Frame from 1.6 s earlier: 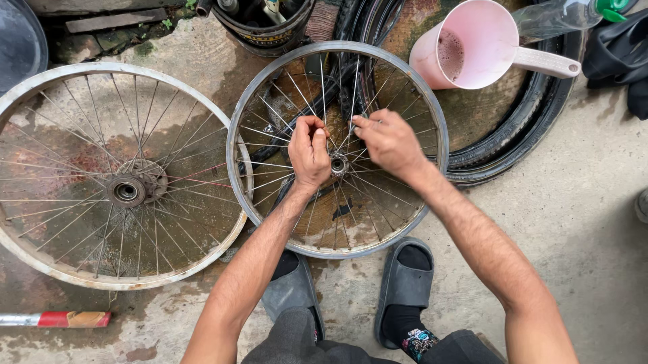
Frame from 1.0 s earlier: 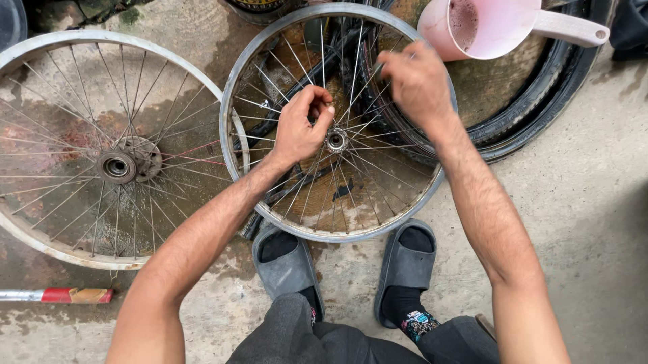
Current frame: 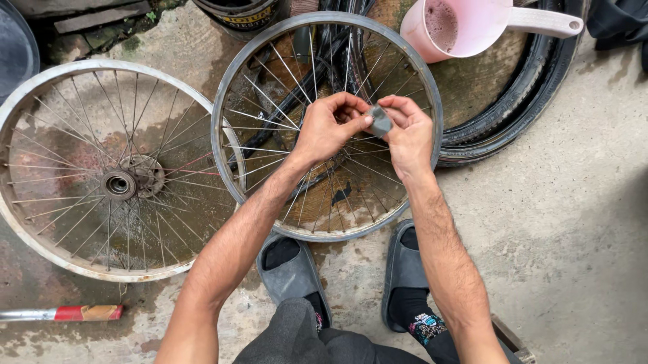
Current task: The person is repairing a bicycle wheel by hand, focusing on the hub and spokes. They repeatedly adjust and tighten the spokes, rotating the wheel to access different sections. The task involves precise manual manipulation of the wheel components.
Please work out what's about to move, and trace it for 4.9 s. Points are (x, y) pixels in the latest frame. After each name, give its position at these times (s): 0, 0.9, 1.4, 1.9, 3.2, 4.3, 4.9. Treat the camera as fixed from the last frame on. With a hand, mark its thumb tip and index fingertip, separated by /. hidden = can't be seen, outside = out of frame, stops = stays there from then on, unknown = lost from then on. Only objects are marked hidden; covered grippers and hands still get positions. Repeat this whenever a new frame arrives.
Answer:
small gray piece of sandpaper: (378, 121) (367, 74) (361, 81) (354, 89) (346, 66) (358, 53) hidden
left hand: (370, 121)/(367, 112) (343, 115)/(335, 89) (340, 113)/(330, 88) (338, 111)/(329, 91) (337, 112)/(328, 91) (335, 111)/(330, 103) (328, 107)/(326, 104)
right hand: (380, 112)/(382, 100) (363, 71)/(362, 68) (361, 82)/(354, 83) (357, 86)/(360, 76) (351, 60)/(359, 49) (361, 53)/(363, 42) (346, 81)/(346, 74)

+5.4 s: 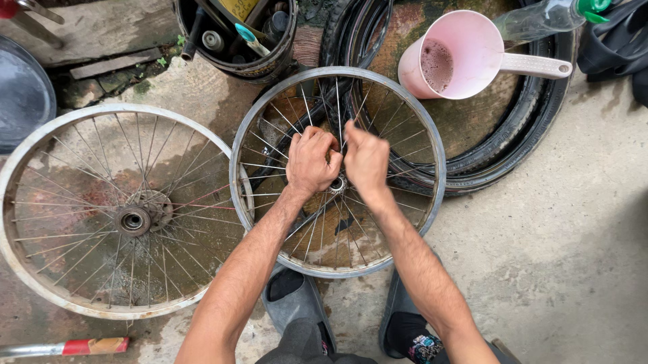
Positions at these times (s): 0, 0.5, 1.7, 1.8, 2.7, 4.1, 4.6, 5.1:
small gray piece of sandpaper: hidden hidden hidden hidden (457, 44) (363, 114) (371, 90) (372, 90)
left hand: (332, 153)/(332, 148) (333, 152)/(332, 148) (337, 148)/(336, 148) (336, 149)/(335, 149) (381, 86)/(369, 85) (344, 146)/(336, 153) (345, 146)/(335, 156) (342, 145)/(333, 157)
right hand: (350, 129)/(347, 123) (349, 128)/(347, 117) (366, 93)/(364, 84) (359, 107)/(356, 103) (451, 55)/(449, 48) (350, 114)/(357, 109) (359, 90)/(367, 91) (357, 85)/(370, 90)

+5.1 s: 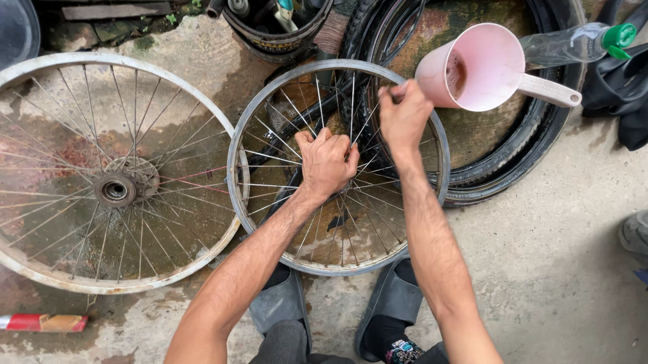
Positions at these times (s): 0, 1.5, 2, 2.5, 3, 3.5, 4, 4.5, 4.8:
small silver spoked bicycle wheel: (338, 168) (338, 168) (338, 169) (342, 169) (343, 171) (347, 174) (348, 175) (347, 177) (355, 186)
small gray piece of sandpaper: (393, 96) (369, 122) (372, 123) (377, 115) (372, 124) (372, 127) (374, 126) (380, 121) (393, 128)
left hand: (355, 145)/(344, 155) (353, 144)/(342, 154) (353, 145)/(342, 155) (354, 145)/(342, 155) (356, 146)/(342, 157) (360, 147)/(346, 157) (361, 149)/(347, 157) (376, 95)/(367, 62) (411, 93)/(380, 73)
right hand: (380, 88)/(391, 95) (362, 115)/(371, 116) (365, 114)/(372, 119) (368, 106)/(375, 112) (364, 116)/(371, 120) (366, 118)/(372, 124) (370, 121)/(376, 124) (377, 121)/(376, 116) (391, 130)/(385, 120)

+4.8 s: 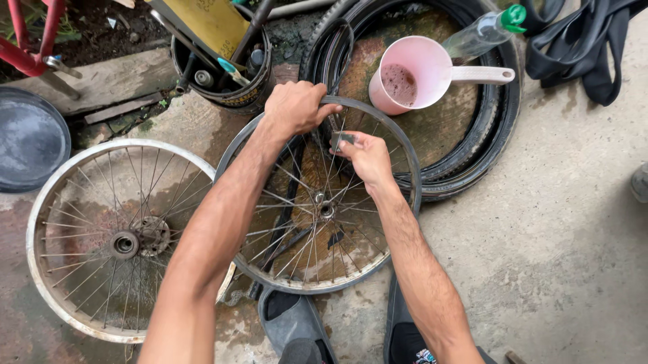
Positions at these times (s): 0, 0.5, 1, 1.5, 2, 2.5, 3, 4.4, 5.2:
small silver spoked bicycle wheel: (320, 197) (345, 184) (346, 202) (346, 204) (360, 198) (369, 199) (362, 205) (300, 233) (296, 222)
small gray piece of sandpaper: (342, 141) (393, 124) (409, 128) (416, 148) (416, 142) (415, 137) (407, 135) (322, 181) (301, 192)
left hand: (342, 108)/(317, 99) (384, 102)/(348, 79) (380, 118)/(355, 97) (380, 120)/(354, 103) (398, 123)/(357, 102) (404, 124)/(363, 106) (411, 111)/(365, 119) (308, 161)/(272, 151) (286, 146)/(254, 142)
right hand: (340, 142)/(335, 136) (393, 128)/(391, 106) (400, 140)/(392, 122) (420, 149)/(416, 132) (418, 161)/(412, 146) (423, 138)/(409, 131) (407, 141)/(396, 122) (325, 198)/(332, 175) (303, 197)/(308, 177)

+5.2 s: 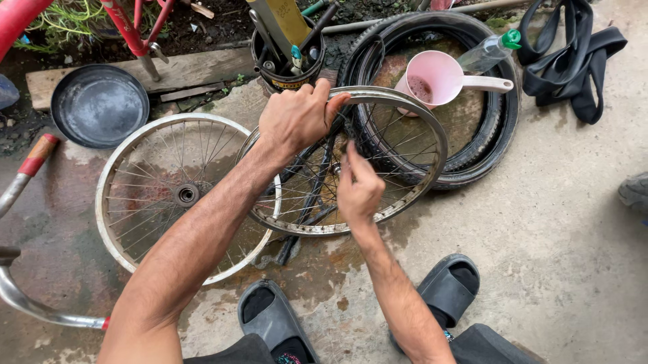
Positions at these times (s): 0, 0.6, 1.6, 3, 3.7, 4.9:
small silver spoked bicycle wheel: (341, 163) (339, 161) (338, 159) (340, 158) (336, 158) (329, 154)
small gray piece of sandpaper: (345, 145) hidden hidden (350, 120) (339, 143) hidden
left hand: (346, 94)/(317, 99) (339, 91)/(312, 97) (336, 86)/(310, 94) (333, 93)/(307, 96) (325, 88)/(302, 94) (320, 85)/(298, 97)
right hand: (346, 148)/(352, 132) (345, 138)/(350, 122) (345, 153)/(343, 136) (354, 118)/(346, 109) (342, 142)/(341, 128) (338, 147)/(328, 132)

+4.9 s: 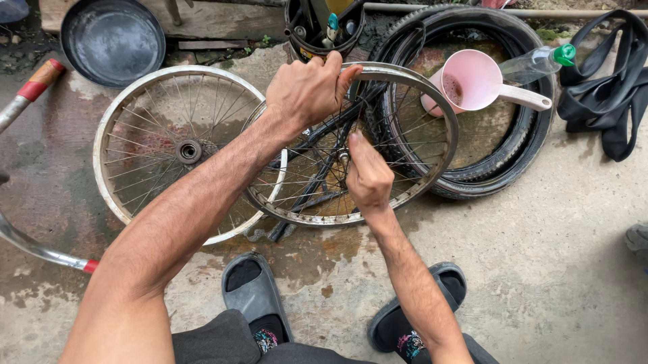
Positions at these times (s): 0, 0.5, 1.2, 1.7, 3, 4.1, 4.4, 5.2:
small silver spoked bicycle wheel: (348, 147) (345, 150) (338, 160) (331, 161) (334, 162) (338, 166) (338, 162) (336, 159)
small gray piece of sandpaper: hidden hidden (377, 118) (378, 108) (379, 116) (378, 136) (373, 145) (368, 162)
left hand: (355, 71)/(328, 78) (356, 69)/(328, 80) (357, 74)/(329, 86) (358, 80)/(327, 87) (363, 85)/(330, 89) (370, 94)/(338, 97) (376, 90)/(341, 92) (375, 87)/(341, 87)
right hand: (360, 141)/(352, 123) (365, 142)/(355, 121) (367, 106)/(372, 103) (368, 100)/(373, 102) (371, 103)/(364, 100) (371, 111)/(377, 122) (364, 121)/(373, 132) (356, 146)/(371, 159)

